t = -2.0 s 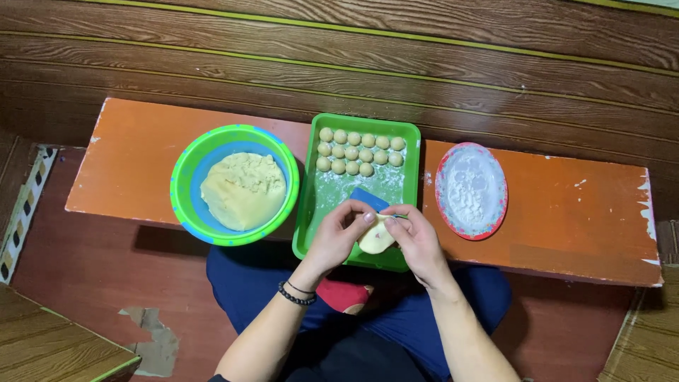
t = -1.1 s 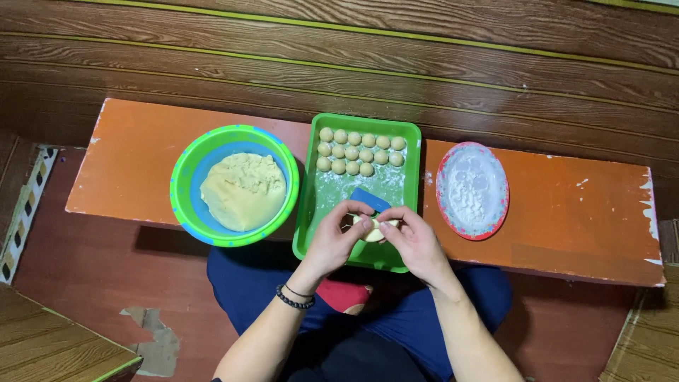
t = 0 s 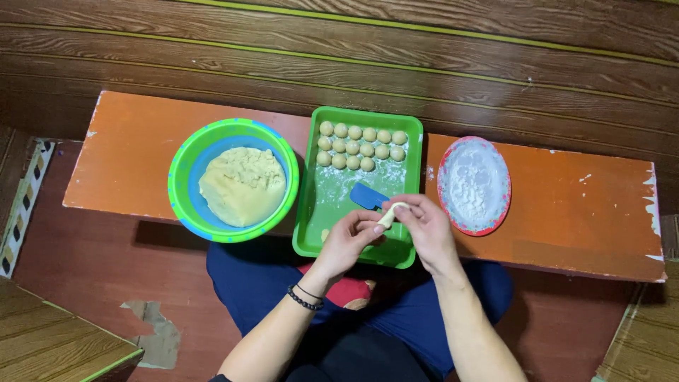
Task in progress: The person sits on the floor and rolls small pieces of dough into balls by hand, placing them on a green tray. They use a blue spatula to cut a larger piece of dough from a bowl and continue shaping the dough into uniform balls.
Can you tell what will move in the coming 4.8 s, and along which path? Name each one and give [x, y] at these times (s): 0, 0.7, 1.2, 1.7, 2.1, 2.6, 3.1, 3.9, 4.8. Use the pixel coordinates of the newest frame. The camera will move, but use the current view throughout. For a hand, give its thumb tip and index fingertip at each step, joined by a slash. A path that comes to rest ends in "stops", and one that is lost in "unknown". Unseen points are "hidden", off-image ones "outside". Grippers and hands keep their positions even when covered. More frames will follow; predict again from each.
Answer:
small piece of yellow dough: [388, 216] [387, 220] [382, 219] [382, 230] [384, 225] [375, 224] [371, 236] hidden hidden
left hand: [385, 231]/[382, 217] [386, 232]/[383, 205] [388, 221]/[385, 198] [375, 214]/[382, 209] [386, 229]/[376, 201] [359, 196]/[382, 192] [367, 200]/[387, 199] [369, 208]/[392, 187] [366, 225]/[392, 220]
right hand: [395, 209]/[392, 196] [403, 210]/[397, 205] [388, 235]/[377, 228] [383, 230]/[385, 220] [393, 215]/[390, 212] [367, 234]/[374, 222] [383, 224]/[383, 188] [341, 286]/[347, 204] [331, 273]/[332, 216]

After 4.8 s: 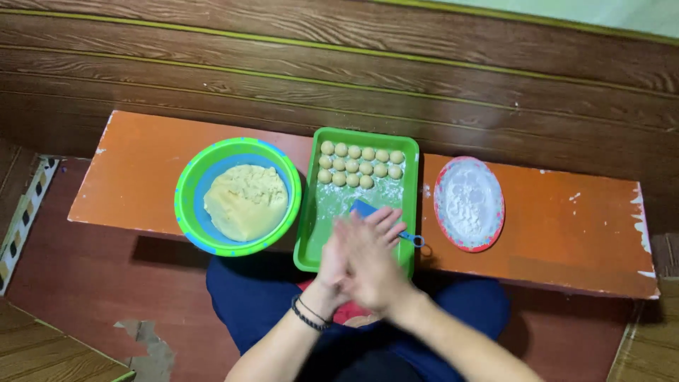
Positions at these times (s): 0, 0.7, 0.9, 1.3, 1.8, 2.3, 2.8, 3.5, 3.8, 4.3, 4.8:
left hand: [365, 238]/[389, 234] [360, 246]/[366, 212] [372, 234]/[389, 242] [359, 216]/[382, 216] [351, 214]/[381, 209] [374, 246]/[397, 192] [361, 231]/[386, 220] [348, 242]/[370, 203] [358, 236]/[406, 225] [367, 210]/[387, 192] [374, 234]/[394, 235]
right hand: [332, 283]/[333, 228] [328, 276]/[329, 227] [349, 255]/[359, 202] [329, 282]/[333, 226] [332, 268]/[338, 217] [325, 280]/[327, 226] [346, 268]/[356, 204] [374, 259]/[368, 203] [344, 273]/[339, 226] [332, 276]/[333, 227] [350, 250]/[359, 201]

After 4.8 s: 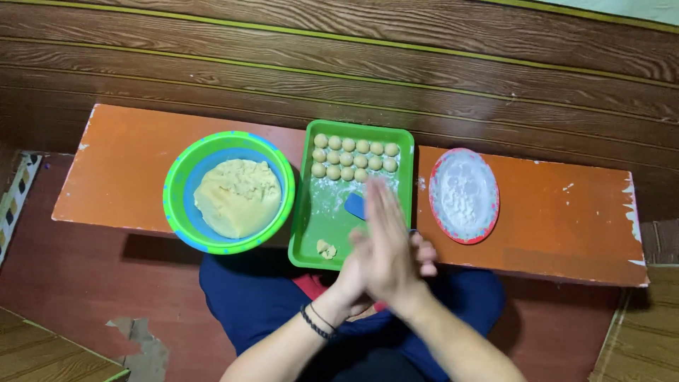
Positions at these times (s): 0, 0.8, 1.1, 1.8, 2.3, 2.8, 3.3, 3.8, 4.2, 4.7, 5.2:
small piece of yellow dough: hidden hidden hidden [369, 250] [362, 255] hidden hidden hidden hidden [362, 236] [359, 236]
left hand: [371, 229]/[391, 229] [367, 228]/[389, 225] [368, 200]/[388, 199] [353, 203]/[395, 196] [338, 211]/[381, 198] [334, 205]/[386, 209] [353, 212]/[386, 226] [359, 232]/[370, 214] [368, 234]/[379, 235] [353, 212]/[381, 206] [357, 215]/[383, 207]
right hand: [348, 247]/[356, 196] [341, 258]/[347, 202] [334, 263]/[333, 214] [367, 253]/[371, 189] [336, 261]/[338, 213] [329, 288]/[323, 226] [338, 269]/[335, 212] [346, 251]/[350, 205] [335, 263]/[332, 218] [392, 233]/[387, 180] [335, 261]/[328, 223]

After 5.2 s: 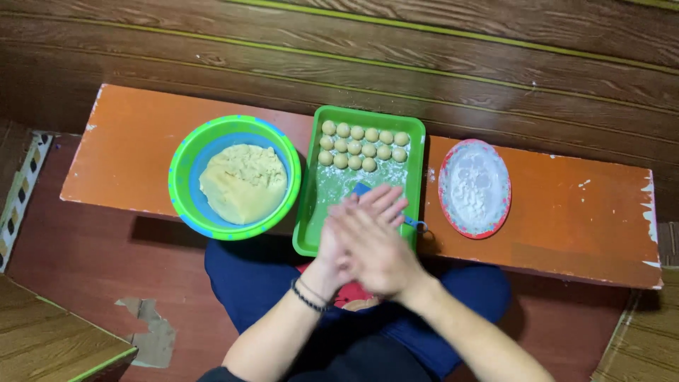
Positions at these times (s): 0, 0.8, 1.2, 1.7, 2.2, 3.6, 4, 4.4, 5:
small piece of yellow dough: [365, 224] [360, 225] [366, 226] [363, 226] [364, 223] [368, 234] [367, 231] [356, 210] [358, 213]
left hand: [362, 202]/[389, 195] [364, 203]/[379, 184] [365, 200]/[384, 178] [367, 199]/[383, 178] [362, 207]/[369, 170] [374, 178]/[410, 197] [373, 179]/[407, 190] [359, 190]/[355, 156] [359, 198]/[361, 153]
right hand: [338, 249]/[332, 210] [459, 196]/[430, 201] [360, 240]/[366, 205] [365, 240]/[374, 205] [364, 241]/[385, 198] [372, 251]/[366, 216] [390, 232]/[383, 201] [350, 240]/[372, 194] [361, 232]/[376, 190]

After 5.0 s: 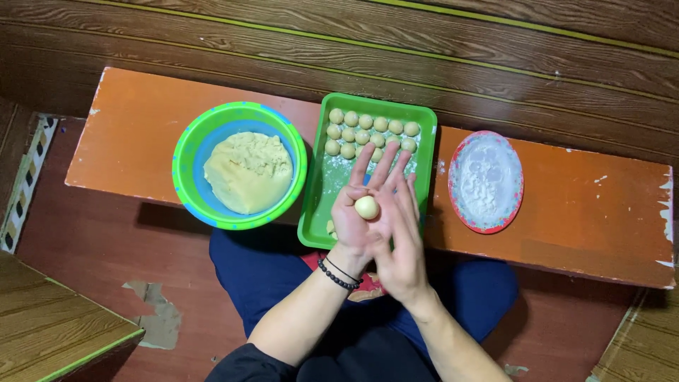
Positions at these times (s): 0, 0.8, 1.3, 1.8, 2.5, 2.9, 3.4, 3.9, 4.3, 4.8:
small piece of yellow dough: [367, 208] [407, 170] [390, 159] [390, 159] [386, 163] stops
blue spatula: [367, 186] [367, 186] [367, 186] [367, 186] [383, 230] [347, 250] [309, 239] [132, 182] [115, 165] [126, 161]
left hand: [369, 193]/[373, 146] [353, 209]/[359, 215] [349, 211]/[356, 219] [349, 211]/[355, 218] [344, 231]/[341, 219] [349, 234]/[351, 235] [281, 215]/[294, 200] [176, 168]/[167, 145] [172, 165]/[170, 147] [181, 166]/[179, 146]
right hand: [371, 229]/[388, 186] [402, 178]/[403, 162] [387, 162]/[389, 150] [387, 168]/[390, 150] [400, 236]/[400, 219] [384, 258]/[385, 239] [381, 243]/[376, 223] [247, 173]/[253, 174] [236, 165]/[248, 171] [239, 161]/[252, 169]

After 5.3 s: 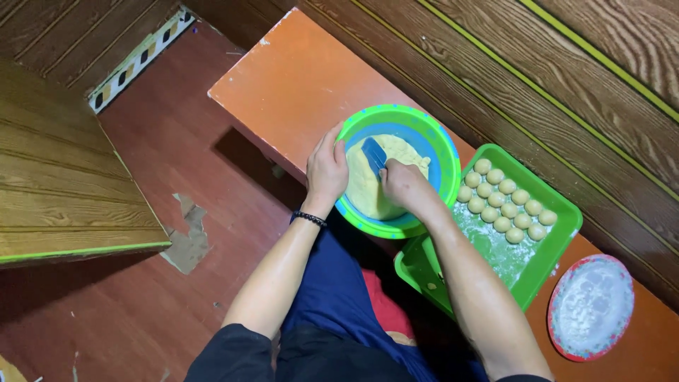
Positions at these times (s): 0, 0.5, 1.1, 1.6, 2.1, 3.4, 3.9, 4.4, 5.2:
blue spatula: [375, 155] [375, 162] [373, 167] [373, 175] [375, 188] [386, 199] [381, 198] [374, 154] [366, 186]
left hand: [340, 141]/[343, 121] [342, 146]/[343, 122] [342, 147]/[344, 123] [343, 147]/[344, 122] [343, 146]/[345, 122] [355, 150]/[366, 135] [363, 171]/[360, 176] [352, 171]/[350, 172] [352, 173]/[350, 175]
right hand: [383, 168]/[389, 178] [384, 169]/[388, 182] [380, 173]/[385, 184] [383, 184]/[385, 193] [383, 199]/[386, 205] [398, 207]/[405, 217] [393, 208]/[394, 217] [382, 169]/[384, 180] [375, 199]/[382, 212]

